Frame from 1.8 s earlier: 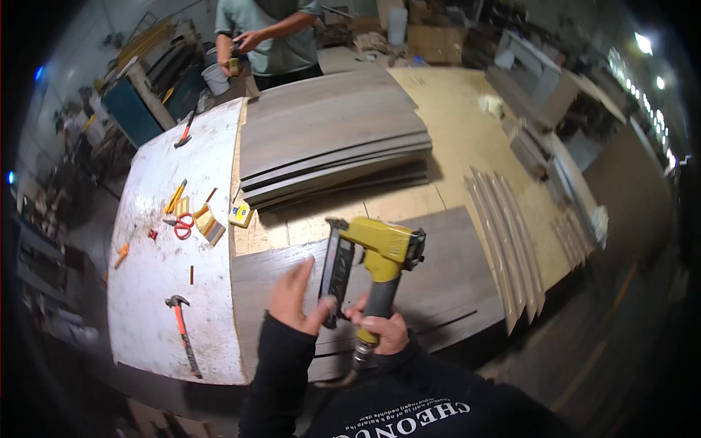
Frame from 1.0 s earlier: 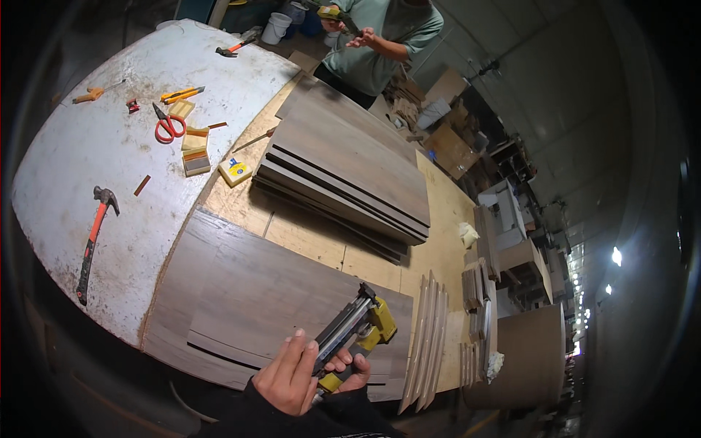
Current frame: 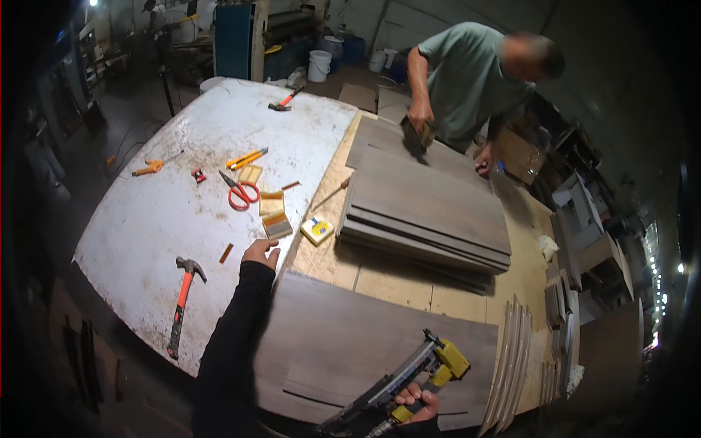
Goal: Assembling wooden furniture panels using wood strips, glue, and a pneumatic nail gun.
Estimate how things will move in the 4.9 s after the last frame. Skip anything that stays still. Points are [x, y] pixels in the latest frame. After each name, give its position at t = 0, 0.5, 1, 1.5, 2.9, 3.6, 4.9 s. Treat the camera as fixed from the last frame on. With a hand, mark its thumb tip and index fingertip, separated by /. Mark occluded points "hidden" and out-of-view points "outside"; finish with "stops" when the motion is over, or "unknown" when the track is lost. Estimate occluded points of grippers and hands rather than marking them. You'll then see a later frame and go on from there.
yellow pneumatic nail gun: [427, 369] [426, 359] [428, 363] [434, 369] [436, 381] stops
copper-colored strip of nails: [226, 253] [226, 253] [233, 252] hidden [356, 364] [370, 368] [400, 367]
left hand: [279, 254]/[276, 245] [226, 262]/[219, 255] [228, 260]/[224, 255] [229, 246]/[224, 249] [350, 374]/[346, 362] [350, 375]/[367, 362] [379, 366]/[381, 365]
right hand: [429, 392]/[419, 396] [428, 379]/[418, 383] [429, 383]/[420, 388] [433, 390]/[423, 394] [430, 407]/[421, 408] stops

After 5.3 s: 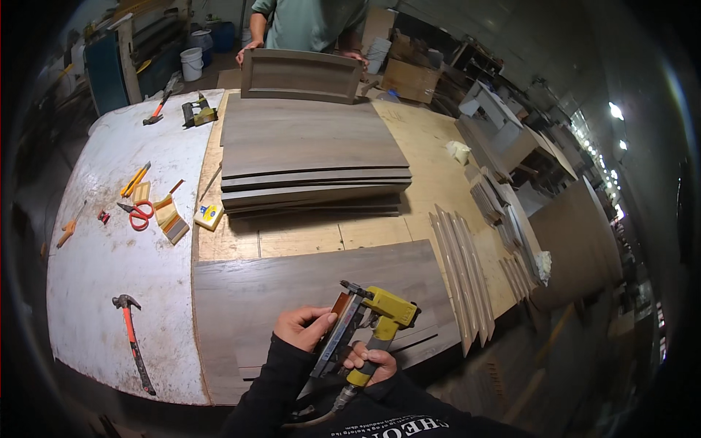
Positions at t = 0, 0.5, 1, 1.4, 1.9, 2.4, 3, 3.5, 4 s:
yellow pneumatic nail gun: [370, 325] [373, 326] [379, 327] [383, 329] [381, 327] [373, 319] [365, 322] [342, 333] [253, 369]
copper-colored strip of nails: [340, 306] [347, 308] [353, 309] [361, 314] [362, 308] [345, 307] [336, 308] hidden hidden
left hand: [332, 317]/[333, 313] [337, 321]/[338, 308] [341, 325]/[344, 311] [344, 334]/[350, 317] [351, 350]/[349, 313] [257, 373]/[255, 355] [235, 383]/[263, 359] [254, 344]/[271, 329] [266, 387]/[251, 367]
right hand: [374, 354]/[368, 357] [376, 355]/[371, 358] [380, 358]/[374, 360] [385, 361]/[376, 362] [382, 360]/[374, 362] [375, 350]/[368, 353] [369, 352]/[365, 356] [346, 361]/[344, 366] [292, 415]/[278, 399]

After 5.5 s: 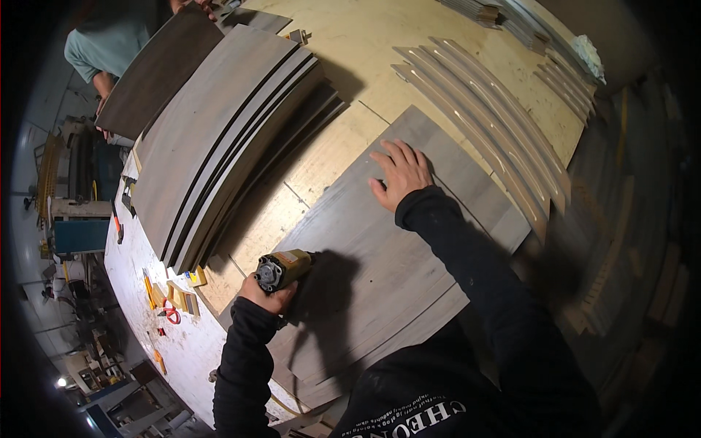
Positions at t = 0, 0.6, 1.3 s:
yellow pneumatic nail gun: [285, 272] [258, 302] [253, 314]
left hand: [292, 285]/[284, 270] [268, 312]/[260, 295] [264, 325]/[250, 303]

